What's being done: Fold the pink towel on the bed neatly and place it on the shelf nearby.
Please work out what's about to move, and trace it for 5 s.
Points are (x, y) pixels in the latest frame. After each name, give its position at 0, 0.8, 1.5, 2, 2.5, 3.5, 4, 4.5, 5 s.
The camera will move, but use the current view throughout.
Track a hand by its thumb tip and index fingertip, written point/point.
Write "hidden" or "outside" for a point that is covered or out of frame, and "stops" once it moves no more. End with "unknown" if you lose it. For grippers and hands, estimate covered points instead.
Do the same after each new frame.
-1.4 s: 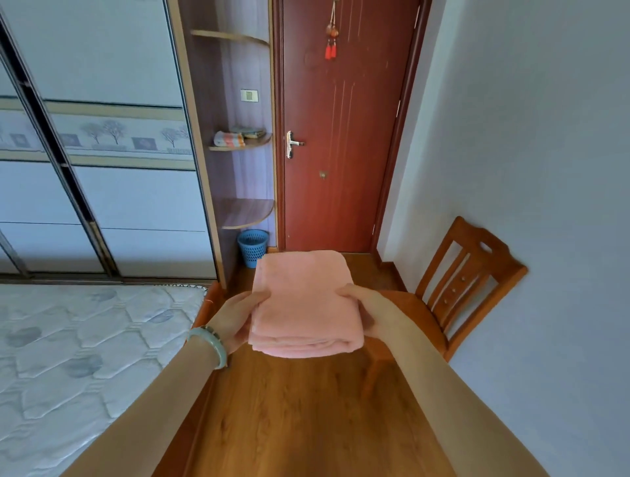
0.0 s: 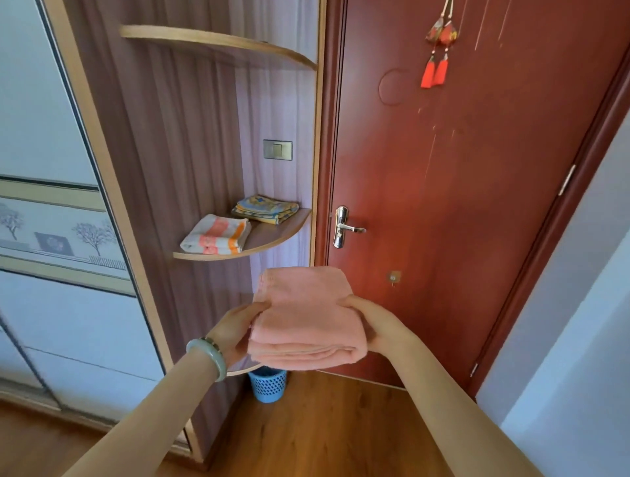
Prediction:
pink towel: (306, 317) (282, 188) (284, 158) (291, 170) (296, 153) (288, 172) (296, 167) stops
white towel with orange stripes: (217, 235) (217, 235) (217, 235) (217, 235) (217, 235) (217, 235) (217, 235) (222, 235) (227, 202)
left hand: (272, 302)/(277, 309) (259, 202)/(260, 206) (243, 186)/(240, 192) (254, 199)/(250, 203) (257, 181)/(246, 179) (264, 196)/(242, 193) (235, 202)/(215, 204) (213, 240)/(214, 244) (212, 202)/(218, 205)
right hand: (332, 303)/(331, 305) (290, 195)/(289, 200) (264, 177)/(264, 185) (274, 190)/(273, 195) (272, 175)/(270, 174) (264, 196)/(256, 189) (240, 189)/(233, 193) (225, 221)/(227, 223) (226, 188)/(228, 193)

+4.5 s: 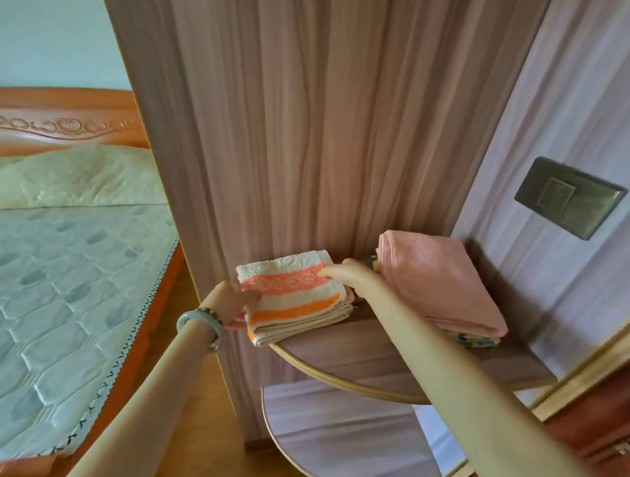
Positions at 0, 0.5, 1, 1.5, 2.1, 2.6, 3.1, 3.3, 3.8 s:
pink towel: (438, 282) (438, 282) (438, 282) (438, 282) (438, 282) (455, 307) (452, 293) (434, 299) (434, 299)
white towel with orange stripes: (292, 293) (310, 253) (448, 259) (439, 267) (437, 265) (443, 259) (447, 252) (451, 251) (435, 254)
blue and yellow patterned towel: (471, 339) (471, 339) (471, 339) (471, 339) (471, 339) (432, 330) (441, 317) (434, 318) (434, 318)
left hand: (261, 293)/(252, 301) (271, 242)/(271, 254) (409, 245)/(412, 245) (431, 234)/(421, 205) (422, 250)/(398, 227) (409, 259)/(408, 273) (409, 232)/(378, 235) (448, 228)/(437, 199) (433, 255)/(421, 238)
right hand: (321, 275)/(338, 276) (338, 228)/(349, 236) (481, 237)/(486, 243) (449, 233)/(450, 210) (461, 259)/(469, 242) (476, 317)/(476, 311) (497, 300)/(499, 290) (468, 241)/(472, 224) (435, 255)/(440, 235)

